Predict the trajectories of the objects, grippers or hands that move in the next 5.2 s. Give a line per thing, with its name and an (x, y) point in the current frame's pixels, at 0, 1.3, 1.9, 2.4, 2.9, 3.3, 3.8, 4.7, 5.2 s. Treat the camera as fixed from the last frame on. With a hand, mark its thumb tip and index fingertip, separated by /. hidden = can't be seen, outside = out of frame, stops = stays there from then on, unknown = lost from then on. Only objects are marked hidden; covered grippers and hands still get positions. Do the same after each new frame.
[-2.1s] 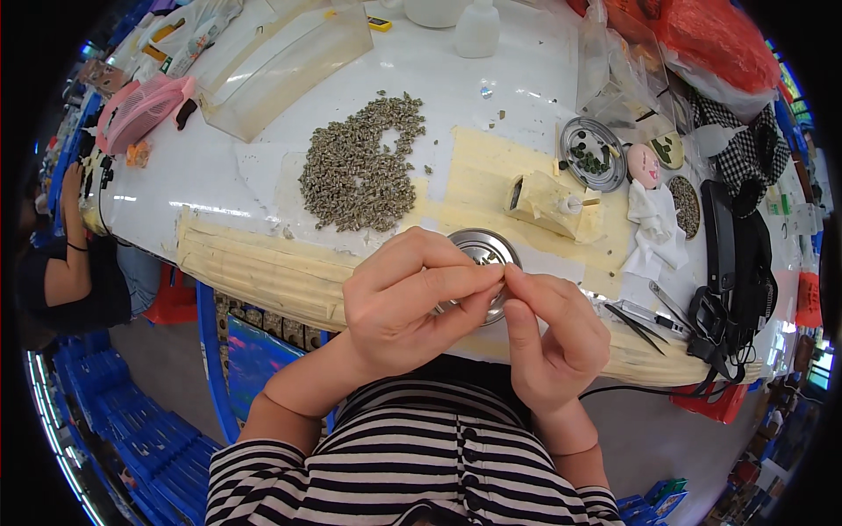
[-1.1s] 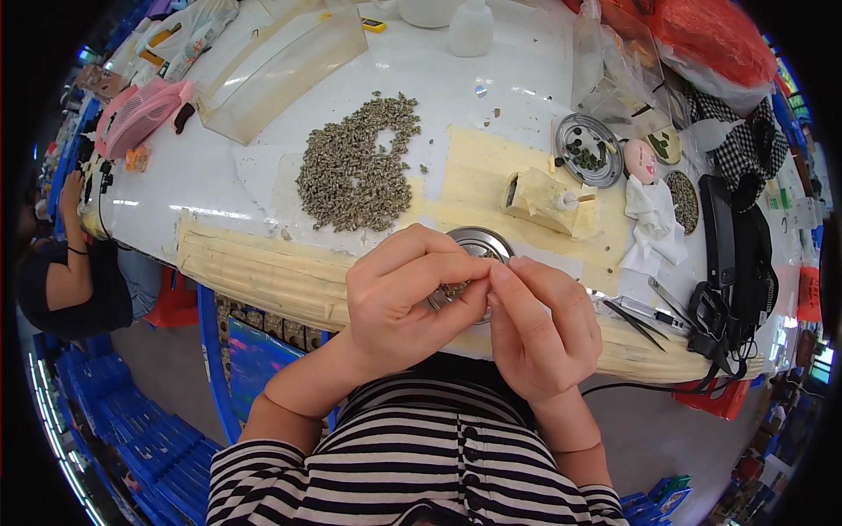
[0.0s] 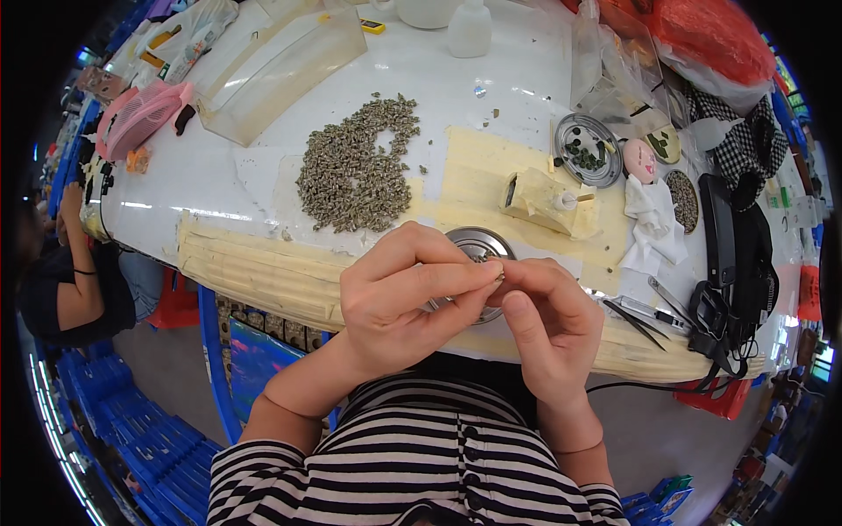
small metal bead piece: (501, 276) (484, 273) (478, 265) (477, 277) (487, 286) (485, 281) (495, 279) (513, 281) hidden
left hand: (477, 285)/(489, 269) (470, 280)/(482, 265) (459, 272)/(467, 257) (464, 283)/(476, 271) (472, 290)/(487, 279) (469, 285)/(483, 271) (478, 286)/(491, 269) (490, 290)/(505, 273) (466, 283)/(482, 266)
right hand: (497, 300)/(497, 264) (492, 297)/(498, 261) (477, 306)/(492, 272) (494, 302)/(484, 267) (492, 297)/(488, 281) (488, 298)/(495, 268) (491, 297)/(499, 273) (505, 298)/(505, 271) (525, 297)/(517, 270)

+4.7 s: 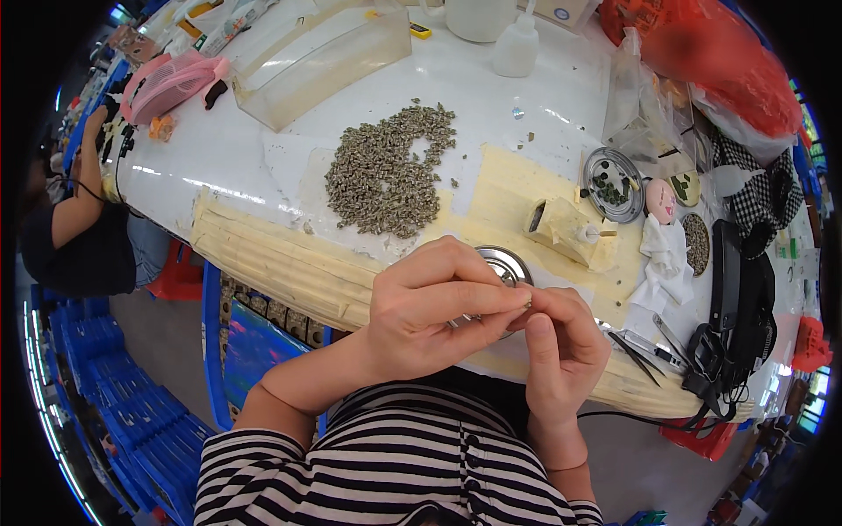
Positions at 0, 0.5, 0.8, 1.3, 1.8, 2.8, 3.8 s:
small metal bead piece: hidden hidden hidden hidden (458, 251) (515, 291) (517, 291)
left hand: (506, 310)/(524, 296) (482, 299)/(501, 285) (385, 232)/(391, 212) (353, 211)/(352, 202) (428, 240)/(444, 233) (499, 303)/(510, 275) (498, 295)/(504, 278)
right hand: (518, 319)/(522, 293) (538, 320)/(534, 293) (533, 321)/(527, 306) (533, 324)/(527, 313) (486, 321)/(495, 301) (522, 288)/(533, 285) (524, 291)/(532, 286)

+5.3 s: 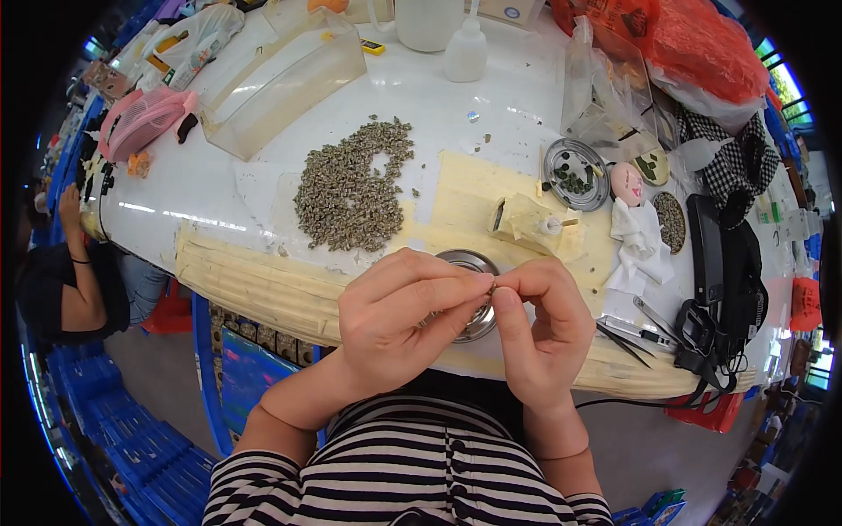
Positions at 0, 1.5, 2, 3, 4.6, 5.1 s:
small metal bead piece: (492, 288) (478, 299) (479, 299) (478, 284) (482, 292) (478, 293)
left hand: (469, 296)/(482, 277) (462, 309)/(469, 292) (466, 310)/(477, 289) (458, 295)/(464, 278) stops
right hand: (492, 290)/(496, 286) (480, 299)/(484, 302) (483, 298)/(482, 301) (492, 300)/(491, 283) stops

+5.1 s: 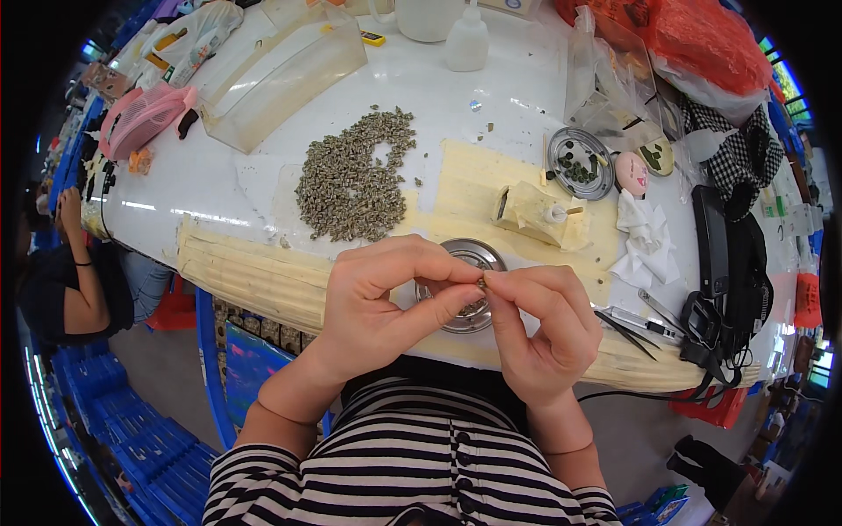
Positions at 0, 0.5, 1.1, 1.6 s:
glue needle with wooden handle: (572, 210) (572, 210) (591, 226) (533, 266)
left hand: (468, 293)/(473, 271) (458, 280)/(463, 263) stops
right hand: (485, 289)/(492, 272) (570, 248)/(580, 224) (596, 235)/(610, 233) (545, 261)/(551, 260)

